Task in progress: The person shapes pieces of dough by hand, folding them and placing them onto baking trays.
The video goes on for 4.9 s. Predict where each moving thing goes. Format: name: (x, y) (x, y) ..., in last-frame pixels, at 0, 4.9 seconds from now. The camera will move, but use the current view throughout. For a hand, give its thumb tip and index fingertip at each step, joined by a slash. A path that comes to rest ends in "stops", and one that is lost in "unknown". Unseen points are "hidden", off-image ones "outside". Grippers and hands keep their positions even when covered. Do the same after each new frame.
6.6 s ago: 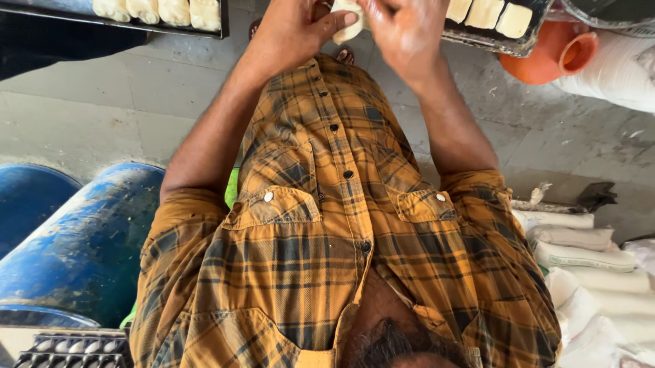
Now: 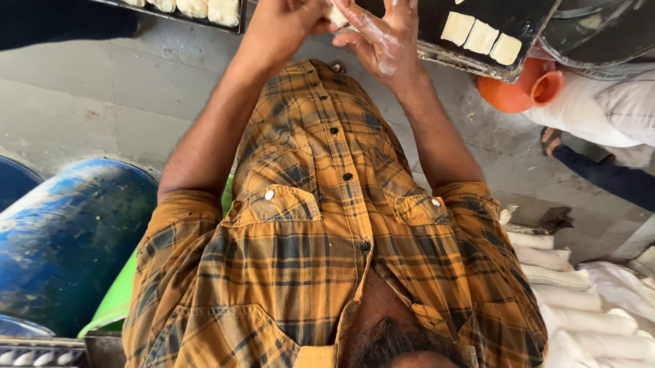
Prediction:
pale dough piece: (457, 28) (341, 21)

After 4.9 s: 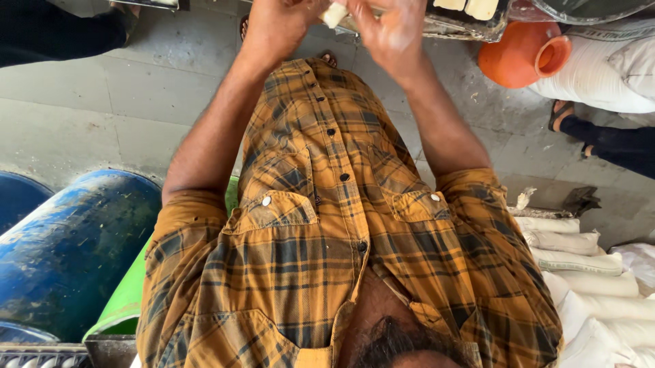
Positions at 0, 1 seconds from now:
left hand: outside (339, 20)/(336, 0)

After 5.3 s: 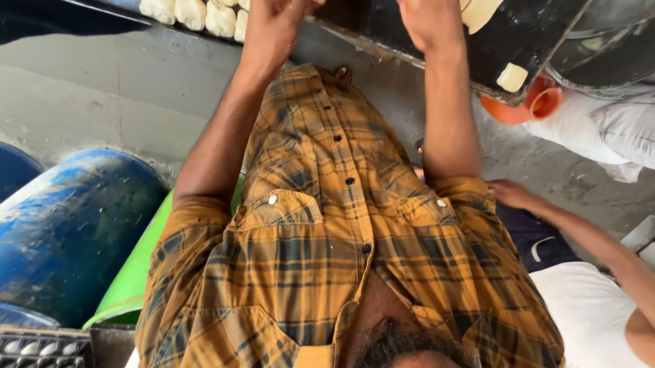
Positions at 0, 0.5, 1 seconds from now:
left hand: outside (357, 26)/(364, 17) (352, 13)/(360, 9)

